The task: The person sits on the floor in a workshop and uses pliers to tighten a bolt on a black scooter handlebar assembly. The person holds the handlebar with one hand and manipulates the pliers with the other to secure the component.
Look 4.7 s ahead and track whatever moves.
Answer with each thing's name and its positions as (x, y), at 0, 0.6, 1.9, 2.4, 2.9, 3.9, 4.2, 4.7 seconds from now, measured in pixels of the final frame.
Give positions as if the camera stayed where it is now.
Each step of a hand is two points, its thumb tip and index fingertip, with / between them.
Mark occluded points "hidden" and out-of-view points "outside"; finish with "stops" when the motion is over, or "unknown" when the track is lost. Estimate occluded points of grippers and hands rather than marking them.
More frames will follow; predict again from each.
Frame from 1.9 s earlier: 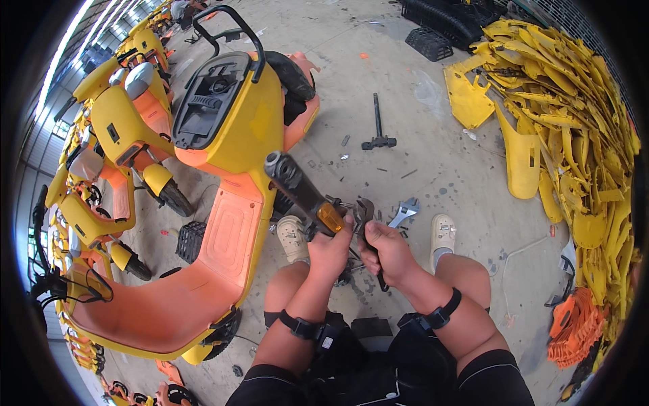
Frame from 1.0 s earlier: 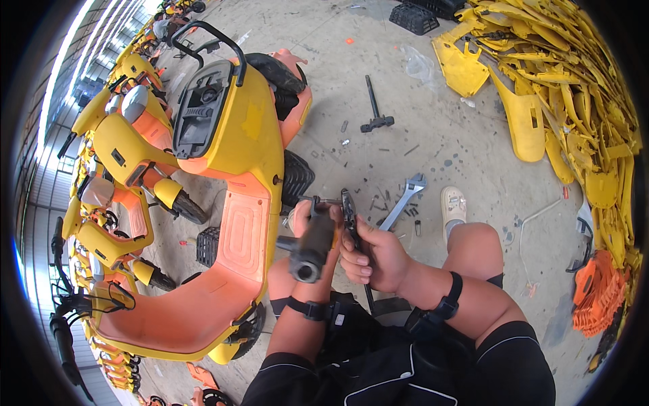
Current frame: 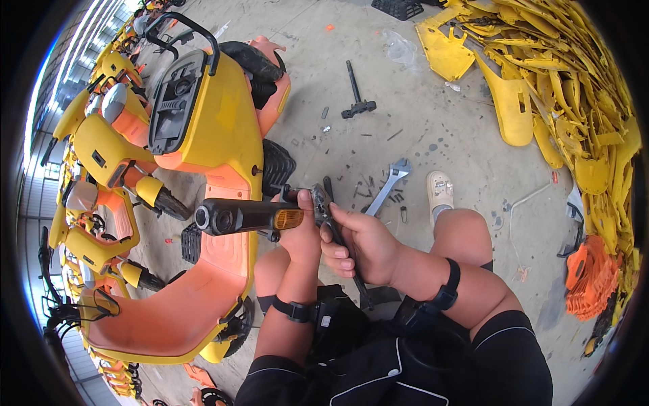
black fork tube with amber reflector: (279, 216) (274, 207) (302, 206) (302, 205) (298, 200) (320, 229) (332, 254) (327, 251)
dark metal pliers wrench: (335, 233) (341, 213) (340, 210) (338, 209) (335, 202) (351, 236) (362, 239) (362, 248)
left hand: (302, 193)/(293, 198) (292, 195)/(302, 202) (316, 201)/(330, 202) (315, 199)/(330, 198) (320, 203)/(328, 202) (330, 206)/(317, 199) (331, 211)/(315, 203) (341, 218)/(323, 212)
right hand: (335, 204)/(330, 238) (344, 214)/(353, 233) (338, 220)/(349, 228) (335, 212)/(343, 228) (336, 203)/(340, 228) (362, 212)/(349, 254) (370, 226)/(353, 265) (371, 227)/(361, 267)

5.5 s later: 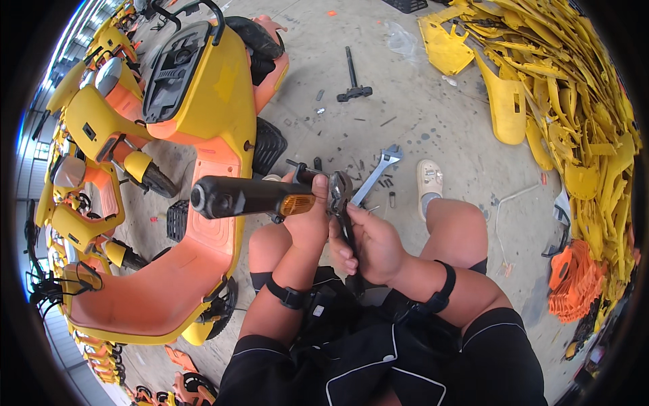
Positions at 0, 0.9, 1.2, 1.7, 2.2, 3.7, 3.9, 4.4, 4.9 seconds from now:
black fork tube with amber reflector: (286, 200) (293, 181) (296, 179) (307, 183) (320, 185) (316, 178) (310, 172) (288, 165) (298, 157)
dark metal pliers wrench: (345, 221) (349, 193) (348, 188) (353, 194) (353, 200) (349, 200) (345, 196) (327, 182) (328, 157)
left hand: (321, 174)/(301, 173) (311, 173)/(321, 185) (311, 173)/(319, 182) (325, 184)/(329, 195) (334, 191)/(341, 199) (327, 194)/(330, 195) (322, 189)/(327, 187) (310, 180)/(315, 169) (312, 163)/(318, 163)
right hand: (356, 197)/(333, 234) (353, 198)/(363, 210) (354, 192)/(365, 207) (361, 199)/(374, 203) (357, 209)/(374, 209) (349, 203)/(362, 214) (343, 201)/(355, 210) (327, 190)/(337, 196) (327, 163)/(339, 168)

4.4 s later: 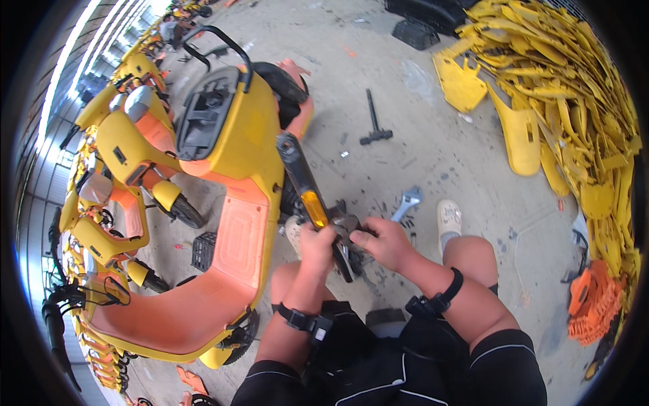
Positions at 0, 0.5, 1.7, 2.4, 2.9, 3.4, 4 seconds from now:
black fork tube with amber reflector: (315, 211) (324, 202) (330, 182) (342, 205) (340, 211) (331, 212) (327, 199)
dark metal pliers wrench: (351, 227) (352, 204) (359, 186) (375, 209) (377, 219) (368, 219) (365, 208)
left hand: (335, 225)/(340, 215) (337, 208)/(342, 208) (344, 186)/(346, 192) (361, 217)/(365, 219) (357, 224)/(361, 232) (349, 218)/(353, 227) (343, 199)/(348, 208)
right hand: (351, 235)/(360, 239) (351, 210)/(362, 213) (351, 199)/(371, 192) (369, 224)/(384, 213) (367, 230)/(382, 217) (355, 231)/(372, 211) (351, 219)/(364, 203)

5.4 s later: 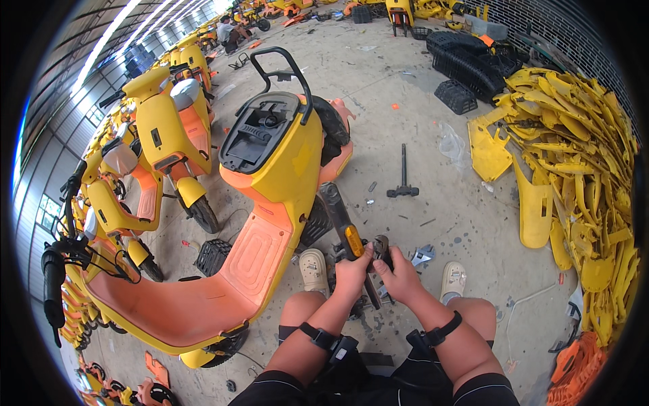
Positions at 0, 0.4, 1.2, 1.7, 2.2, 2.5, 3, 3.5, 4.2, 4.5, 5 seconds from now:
black fork tube with amber reflector: (352, 243) (352, 242) (353, 246) (352, 247) (355, 245) (355, 246) (354, 244) (351, 244) (363, 259) stops
dark metal pliers wrench: (384, 255) (382, 253) (390, 268) (389, 270) (391, 270) (393, 269) (387, 258) (392, 259) (390, 273) stops
left hand: (368, 244)/(371, 256) (368, 243)/(371, 252) (371, 245)/(372, 258) (371, 246)/(374, 259) (373, 245)/(374, 260) (374, 247)/(375, 260) (371, 249)/(371, 258) (369, 244)/(367, 255) (374, 265)/(374, 275) stops
right hand: (376, 262)/(384, 253) (384, 254)/(381, 262) (386, 257)/(381, 263) (386, 259)/(377, 260) (388, 258)/(380, 258) (388, 261)/(382, 262) (385, 265)/(385, 271) (395, 266)/(389, 266) (396, 279)/(391, 275) (393, 282)/(393, 277) (390, 281)/(393, 274)

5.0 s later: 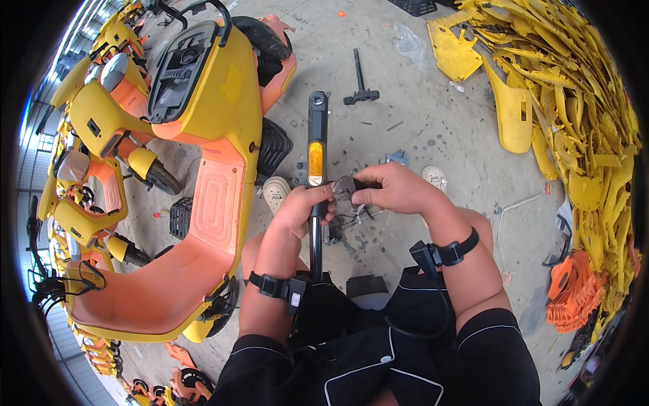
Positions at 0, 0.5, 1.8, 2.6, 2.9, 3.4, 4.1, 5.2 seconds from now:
black fork tube with amber reflector: (316, 177) (314, 177) (299, 164) (309, 168) (314, 172) (321, 176) (323, 176) (317, 167)
dark metal pliers wrench: (351, 187) (352, 192) (349, 170) (345, 183) (347, 189) (354, 195) (355, 195) (353, 185)
left hand: (332, 184)/(335, 194) (332, 184)/(332, 190) (324, 170)/(326, 176) (324, 178)/(326, 184) (329, 186)/(330, 188) (334, 193)/(334, 196) (333, 193)/(335, 195) (330, 188)/(331, 190)
right hand: (355, 201)/(358, 191) (358, 205)/(366, 198) (345, 182)/(350, 179) (344, 200)/(358, 184) (349, 206)/(360, 191) (359, 212)/(364, 195) (361, 207)/(360, 195) (359, 197)/(364, 187)

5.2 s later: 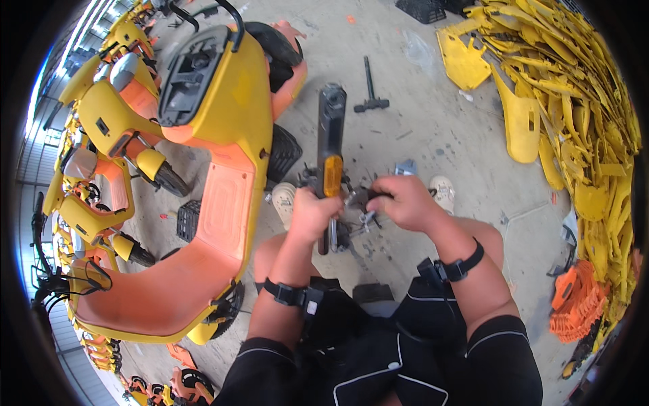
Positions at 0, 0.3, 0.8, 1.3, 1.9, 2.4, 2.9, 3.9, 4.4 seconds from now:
black fork tube with amber reflector: (330, 178) (331, 179) (332, 169) (334, 179) (336, 171) (338, 168) (337, 175) (334, 181) (329, 185)
dark metal pliers wrench: (365, 197) (366, 196) (365, 181) (369, 182) (368, 169) (367, 166) (369, 176) (382, 200) (386, 206)
left hand: (343, 199)/(343, 201) (341, 196)/(343, 197) (344, 183)/(345, 187) (350, 188)/(352, 195) (350, 179)/(353, 176) (351, 174)/(356, 180) (350, 184)/(355, 185) (348, 195)/(358, 177) (342, 193)/(353, 177)
right hand: (371, 209)/(375, 199) (367, 204)/(371, 194) (368, 192)/(370, 185) (362, 194)/(379, 185) (358, 180)/(367, 168) (356, 177)/(362, 162) (360, 183)/(361, 170) (368, 173)/(366, 171) (375, 178)/(363, 172)

